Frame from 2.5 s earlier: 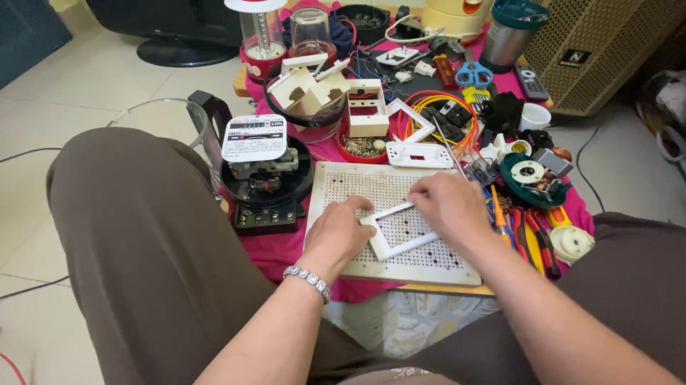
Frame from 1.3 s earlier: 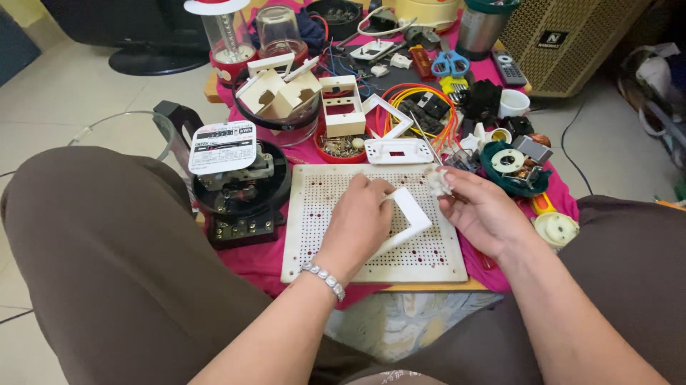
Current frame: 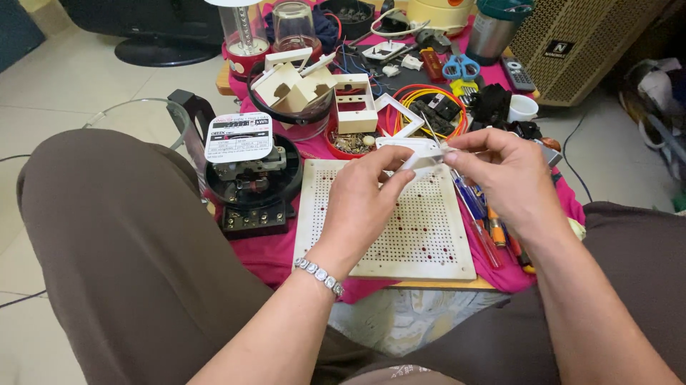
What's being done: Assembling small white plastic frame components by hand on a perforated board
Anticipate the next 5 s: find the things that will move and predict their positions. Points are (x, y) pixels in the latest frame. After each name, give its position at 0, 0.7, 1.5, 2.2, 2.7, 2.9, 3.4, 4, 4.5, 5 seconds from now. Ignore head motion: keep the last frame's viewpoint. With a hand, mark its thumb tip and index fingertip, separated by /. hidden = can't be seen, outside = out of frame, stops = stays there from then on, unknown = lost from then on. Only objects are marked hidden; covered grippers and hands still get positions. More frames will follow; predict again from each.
white rectangular plastic frame: (418, 173) (424, 185) (419, 183) (417, 186) (419, 185) (416, 186) (415, 192) (410, 194) (408, 194) (401, 193)
small crumpled white cloth: (447, 152) (457, 151) hidden hidden hidden hidden (409, 159) (407, 164) (403, 169) hidden
right hand: (450, 161)/(455, 143) (457, 164)/(450, 143) (458, 163)/(447, 149) (444, 155)/(438, 145) (457, 153)/(453, 147) (431, 158)/(423, 148) (418, 164)/(410, 151) (414, 151)/(413, 156) (407, 155)/(406, 156) (396, 159)/(392, 159)

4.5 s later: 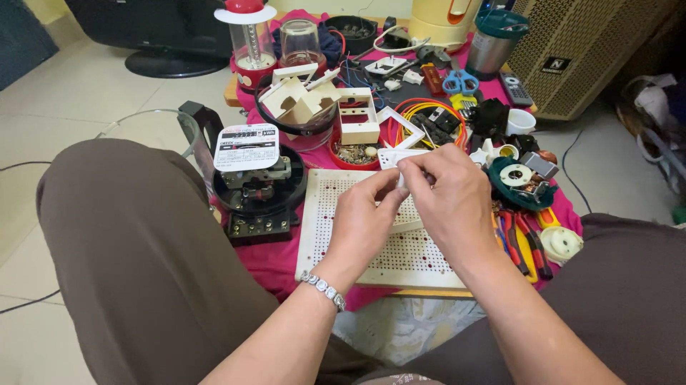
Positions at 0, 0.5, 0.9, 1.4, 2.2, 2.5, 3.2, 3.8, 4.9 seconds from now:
white rectangular plastic frame: (406, 204) (399, 203) (412, 197) (411, 198) (410, 199) (409, 201) (393, 191) (386, 186) (409, 189)
small crumpled white cloth: (401, 180) hidden hidden hidden hidden hidden (427, 198) (419, 202) hidden
left hand: (400, 192)/(404, 176) (396, 192)/(400, 174) (397, 193)/(399, 172) (397, 194)/(400, 175) (400, 194)/(400, 175) (401, 193)/(403, 176) (405, 190)/(411, 191) (404, 187)/(409, 203) (408, 190)/(408, 182)
right hand: (405, 166)/(404, 167) (394, 171)/(390, 170) (435, 162)/(430, 161) (432, 163)/(430, 158) (425, 159)/(420, 162) (421, 162)/(416, 163) (399, 174)/(392, 171) (389, 176)/(388, 167) (421, 168)/(418, 161)

